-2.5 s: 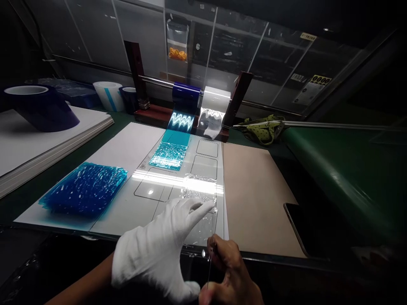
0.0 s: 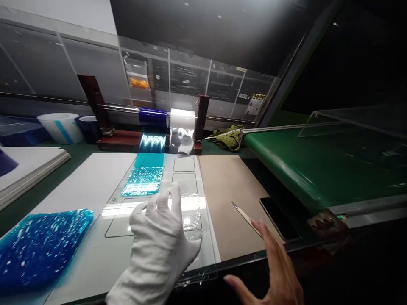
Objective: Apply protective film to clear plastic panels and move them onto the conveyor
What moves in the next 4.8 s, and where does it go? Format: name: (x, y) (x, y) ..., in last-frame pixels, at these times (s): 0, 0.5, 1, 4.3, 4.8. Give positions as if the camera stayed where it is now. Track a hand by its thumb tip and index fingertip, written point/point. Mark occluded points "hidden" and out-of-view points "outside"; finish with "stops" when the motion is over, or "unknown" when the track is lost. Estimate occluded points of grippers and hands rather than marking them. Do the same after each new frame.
craft knife: (248, 219) (248, 219) hidden (241, 215) (200, 225)
left hand: (193, 225)/(174, 183) (169, 201)/(170, 175) (135, 212)/(124, 198) unknown
right hand: (229, 268)/(254, 225) (185, 225)/(195, 195) (197, 193)/(194, 162) (243, 212)/(246, 214) (195, 223)/(192, 224)

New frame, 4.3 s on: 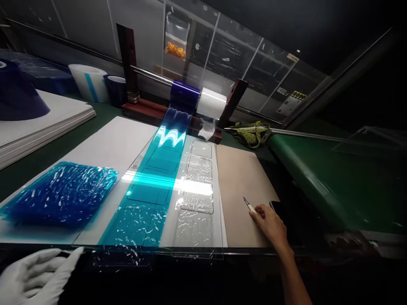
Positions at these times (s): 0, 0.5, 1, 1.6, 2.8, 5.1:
craft knife: (253, 211) (218, 211) (210, 204) (242, 235) (236, 256) (235, 211)
right hand: (255, 209)/(257, 211) (211, 207)/(207, 207) (202, 202)/(204, 208) (242, 233)/(241, 237) (233, 256)/(234, 260) (230, 204)/(228, 204)

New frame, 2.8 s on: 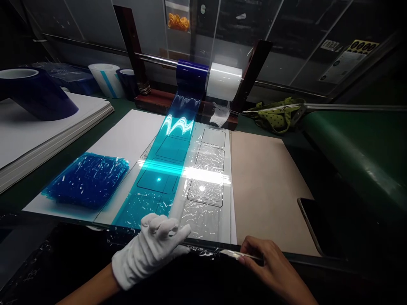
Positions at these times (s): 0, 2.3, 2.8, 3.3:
craft knife: (247, 256) (247, 205) (211, 159) (265, 187)
left hand: (187, 245)/(189, 227) (161, 148)/(156, 138) unknown
right hand: (242, 256)/(243, 259) (241, 199)/(240, 199) (201, 157)/(201, 162) (249, 183)/(248, 184)

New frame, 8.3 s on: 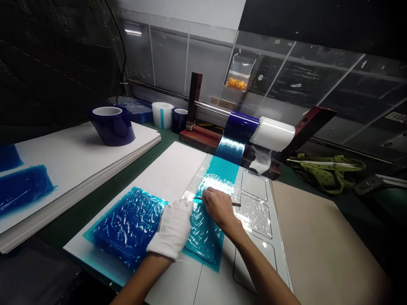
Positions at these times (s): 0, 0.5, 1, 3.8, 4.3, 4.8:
craft knife: (216, 201) (279, 254) (252, 260) outside stops
stack of blue film-covered panels: (127, 227) (127, 227) (127, 227) (207, 279) (219, 279) (236, 286)
left hand: (184, 210)/(191, 204) (196, 217)/(193, 200) (189, 242)/(196, 213) (194, 292)/(186, 234) (155, 288)/(172, 234) (200, 301)/(184, 242)
right hand: (208, 196)/(206, 202) (258, 237)/(254, 242) (238, 257)/(238, 260) outside/(221, 248) outside/(246, 279) outside/(245, 267)

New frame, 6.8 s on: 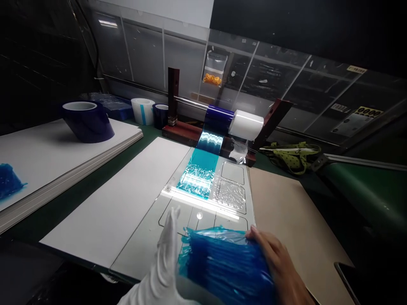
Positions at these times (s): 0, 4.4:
stack of blue film-covered panels: (226, 264) (207, 299)
left hand: (189, 251)/(171, 212) (191, 262)/(209, 260)
right hand: (253, 260)/(246, 227) outside/(240, 259)

